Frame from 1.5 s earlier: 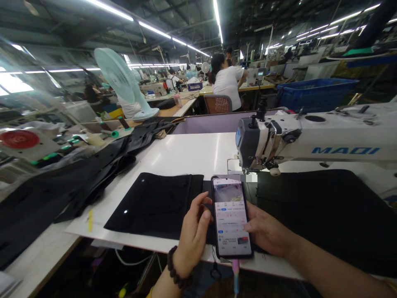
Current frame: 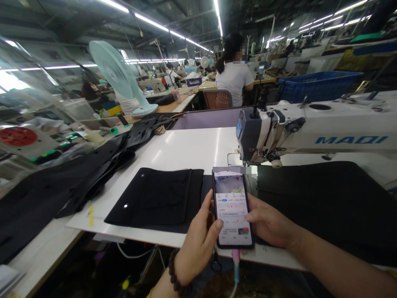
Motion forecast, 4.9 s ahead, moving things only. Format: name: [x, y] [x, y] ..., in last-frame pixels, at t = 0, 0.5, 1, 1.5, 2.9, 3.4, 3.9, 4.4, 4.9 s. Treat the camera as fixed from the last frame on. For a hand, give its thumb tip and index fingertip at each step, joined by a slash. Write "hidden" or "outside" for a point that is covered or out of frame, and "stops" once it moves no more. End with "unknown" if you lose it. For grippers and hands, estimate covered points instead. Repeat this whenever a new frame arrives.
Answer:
left hand: [219, 219]/[210, 192] [219, 223]/[212, 195] stops

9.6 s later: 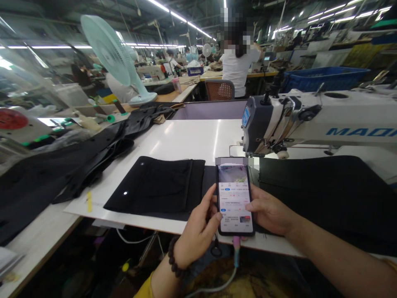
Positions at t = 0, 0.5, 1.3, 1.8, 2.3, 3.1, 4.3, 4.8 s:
left hand: [219, 213]/[215, 185] [219, 213]/[215, 186] [219, 213]/[215, 186] [219, 212]/[215, 186] [218, 211]/[214, 185] [218, 212]/[215, 185] [239, 215]/[216, 181] [234, 214]/[215, 182]

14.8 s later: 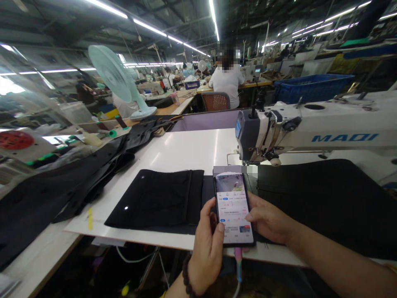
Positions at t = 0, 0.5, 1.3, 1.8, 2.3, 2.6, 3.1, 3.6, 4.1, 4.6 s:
left hand: [217, 222]/[214, 201] [218, 222]/[215, 201] [219, 221]/[215, 200] [219, 222]/[215, 200] [218, 222]/[214, 201] [219, 222]/[215, 200] [225, 226]/[216, 201] [224, 228]/[216, 201] [226, 229]/[216, 200] [226, 226]/[215, 196]
right hand: [247, 221]/[229, 195] [247, 222]/[229, 195] [248, 222]/[231, 195] [246, 219]/[230, 196] [245, 218]/[228, 195] [245, 219]/[229, 195] [244, 227]/[229, 196] [242, 231]/[228, 194] [245, 215]/[230, 194] [244, 209]/[231, 194]

